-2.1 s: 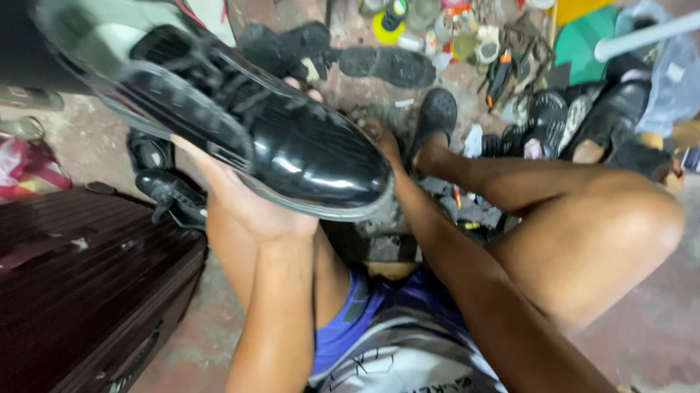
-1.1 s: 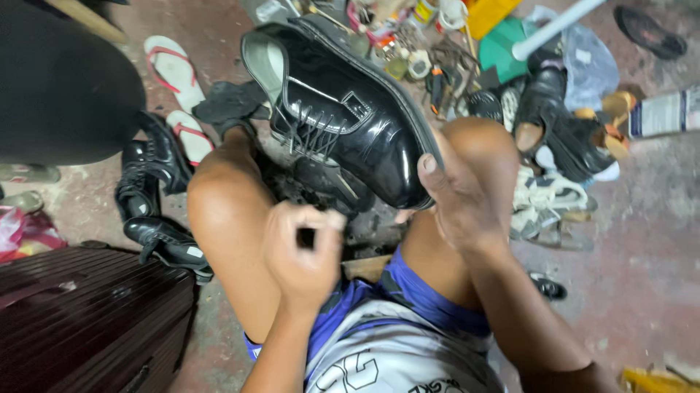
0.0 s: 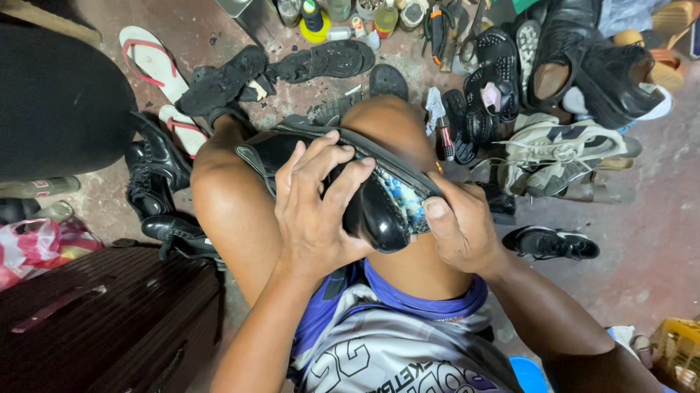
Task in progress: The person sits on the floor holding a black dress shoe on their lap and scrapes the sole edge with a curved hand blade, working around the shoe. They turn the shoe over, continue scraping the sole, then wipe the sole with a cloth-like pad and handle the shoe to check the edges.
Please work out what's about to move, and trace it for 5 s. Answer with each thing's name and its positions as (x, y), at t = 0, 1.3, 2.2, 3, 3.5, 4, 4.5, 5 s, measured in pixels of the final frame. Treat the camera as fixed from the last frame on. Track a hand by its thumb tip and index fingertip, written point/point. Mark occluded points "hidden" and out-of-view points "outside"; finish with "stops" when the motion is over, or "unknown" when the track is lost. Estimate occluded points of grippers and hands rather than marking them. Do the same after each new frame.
glossy black lace-up dress shoe: (345, 183) (367, 187) (286, 175) (315, 185) (290, 178) (201, 184) (89, 178) (56, 133)
left hand: (395, 215)/(367, 162) (394, 254)/(335, 144) (235, 255)/(233, 251) (300, 243)/(268, 222) (255, 232)/(308, 198) (180, 235)/(203, 194) (50, 215)/(103, 167) (39, 182)/(77, 124)
right hand: (429, 201)/(420, 195) (410, 189)/(387, 211) (410, 223)/(383, 252) (410, 235)/(379, 251) (367, 245)/(343, 264) (315, 252)/(306, 243) (270, 128)/(272, 130) (290, 160)/(303, 132)

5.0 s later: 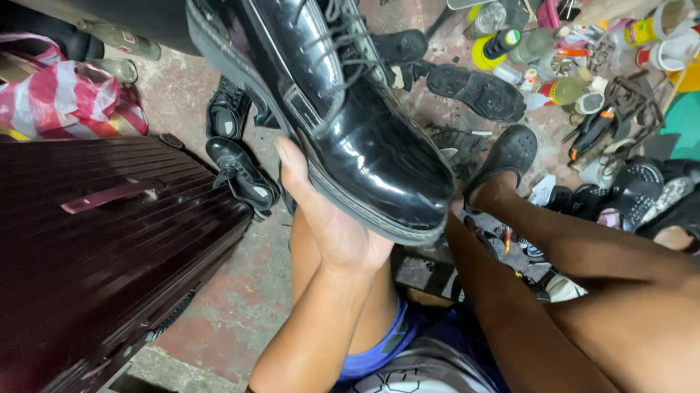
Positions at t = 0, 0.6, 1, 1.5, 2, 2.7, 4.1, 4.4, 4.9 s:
glossy black lace-up dress shoe: (328, 104) (324, 110) (340, 131) (493, 265) (546, 328) (534, 308) (514, 330) (493, 322) (494, 325)
curved metal hand blade: (453, 219) (452, 219) (452, 220) outside outside outside outside outside outside
left hand: (277, 148)/(351, 103) (283, 144)/(350, 102) (300, 161)/(389, 121) (456, 292)/(527, 280) (534, 378)/(502, 354) outside/(523, 379) outside outside outside
right hand: (411, 182)/(439, 162) (416, 159)/(428, 161) (474, 166)/(459, 179) outside outside/(638, 389) outside outside outside outside

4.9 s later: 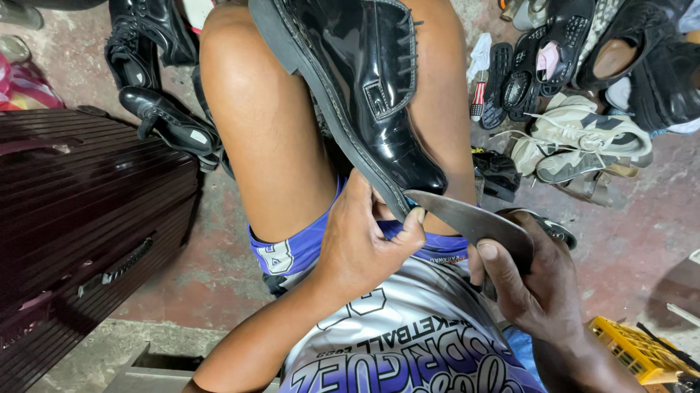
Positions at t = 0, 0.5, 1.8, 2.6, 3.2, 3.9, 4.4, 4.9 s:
glossy black lace-up dress shoe: (355, 96) (364, 90) (367, 79) (363, 97) (365, 97) (364, 100) (362, 92) (358, 91)
curved metal hand blade: (479, 227) (469, 217) (438, 199) (421, 225) (444, 218) (412, 227) (430, 217) (407, 219)
left hand: (421, 213)/(394, 180) (422, 213)/(388, 180) (403, 198)/(381, 157) (400, 208)/(389, 164) (405, 209)/(384, 153) (399, 206)/(383, 160) (398, 208)/(375, 150) (396, 205)/(380, 150)
right hand: (486, 239)/(478, 240) (475, 235)/(461, 232) (438, 223)/(433, 192) (459, 238)/(415, 208) (447, 238)/(442, 205) (441, 244)/(404, 202) (429, 236)/(426, 198) (411, 226)/(393, 192)

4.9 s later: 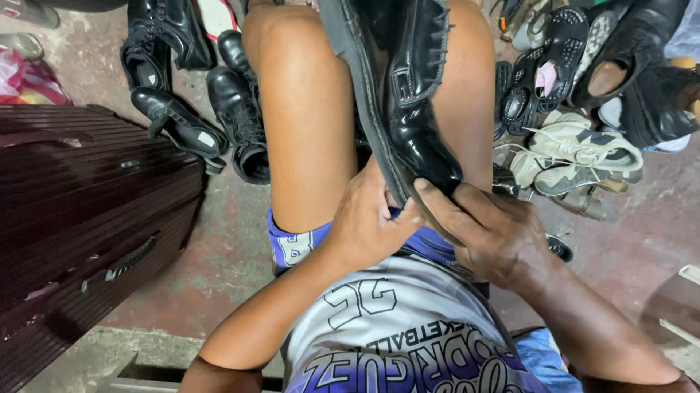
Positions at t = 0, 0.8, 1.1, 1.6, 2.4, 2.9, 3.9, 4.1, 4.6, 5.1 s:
glossy black lace-up dress shoe: (392, 87) (399, 80) (387, 85) (386, 94) (390, 83) (383, 95) (390, 92) (390, 86) (376, 91) (378, 96)
curved metal hand blade: (432, 213) (448, 183) (425, 208) (435, 203) (423, 198) (427, 207) (437, 197) (437, 186) (559, 167) (495, 91)
left hand: (423, 198)/(409, 144) (421, 193)/(407, 144) (413, 201)/(402, 145) (412, 201)/(403, 158) (411, 200)/(401, 143) (418, 206)/(402, 160) (409, 202)/(385, 173) (411, 189)/(396, 160) (398, 194)/(393, 160) (400, 201)/(395, 160)
right hand: (434, 220)/(420, 185) (441, 204)/(446, 186) (427, 216)/(417, 177) (436, 226)/(436, 193) (415, 207)/(415, 172) (424, 219)/(422, 179) (428, 211)/(427, 167) (436, 208)/(435, 167) (551, 198)/(552, 161) (473, 92)/(512, 50)

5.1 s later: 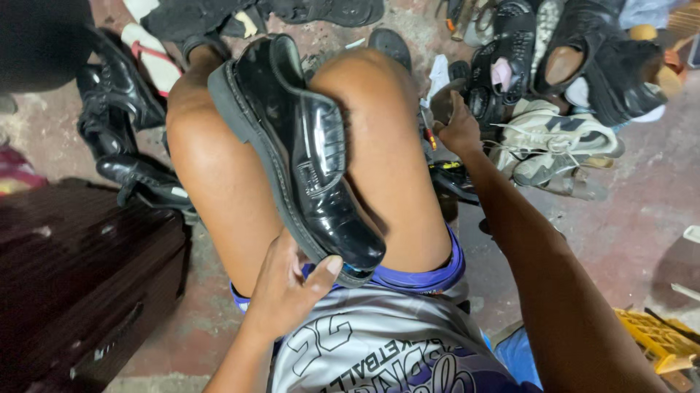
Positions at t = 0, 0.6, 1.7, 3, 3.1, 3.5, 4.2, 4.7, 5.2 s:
glossy black lace-up dress shoe: (301, 162) (299, 156) (300, 147) (313, 154) (312, 152) (341, 139) (322, 147) (315, 145) (313, 143)
curved metal hand blade: (442, 107) (453, 129) (453, 129) (453, 129) (453, 129) (453, 129) (453, 129) (427, 105) (474, 77)
left hand: (339, 263)/(333, 217) (354, 262)/(337, 225) (318, 236)/(282, 222) (391, 257)/(376, 274) (393, 262)/(376, 280) (416, 245)/(401, 253) (408, 246)/(401, 238) (381, 238)/(346, 214) (356, 232)/(345, 201)
right hand: (419, 112)/(449, 64) (393, 224)/(399, 155) (356, 207)/(349, 173) (399, 239)/(398, 195) (402, 235)/(403, 192) (429, 222)/(433, 170) (425, 109)/(440, 95) (409, 109)/(428, 91) (460, 103)/(459, 85)

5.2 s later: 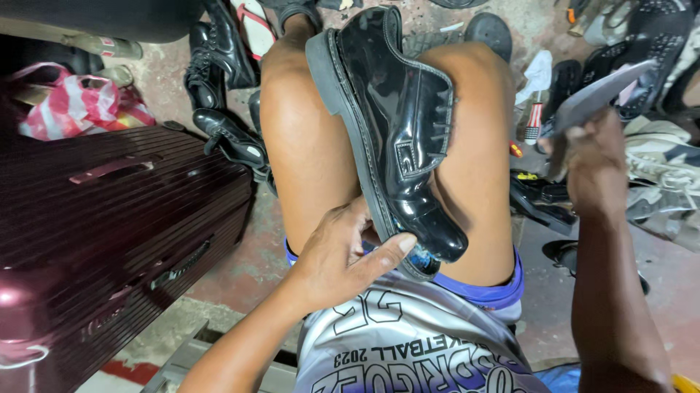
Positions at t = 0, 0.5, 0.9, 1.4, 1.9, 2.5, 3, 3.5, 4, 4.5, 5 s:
glossy black lace-up dress shoe: (388, 142) (381, 146) (370, 150) (365, 155) (396, 192) (400, 174) (392, 179) (391, 183) (398, 150) (386, 184) (369, 191)
curved metal hand blade: (591, 100) (499, 295) (426, 281) (398, 269) (444, 303) (446, 289) (396, 307) (421, 303) (386, 282) (376, 314) (396, 338)
left hand: (412, 240)/(407, 205) (408, 249)/(398, 217) (397, 255)/(395, 217) (390, 252)/(386, 222) (412, 289)/(401, 242) (419, 273)/(408, 224) (407, 280)/(401, 221) (410, 278)/(400, 227) (403, 253)/(395, 211) (404, 284)/(398, 235) (402, 296)/(389, 247)
right hand: (563, 120)/(568, 98) (510, 310)/(506, 299) (440, 292)/(443, 285) (415, 279)/(422, 255) (445, 310)/(440, 295) (442, 297)/(438, 283) (418, 309)/(405, 274) (424, 299)/(425, 272) (399, 267)/(405, 237) (410, 312)/(391, 274) (407, 309)/(401, 282)

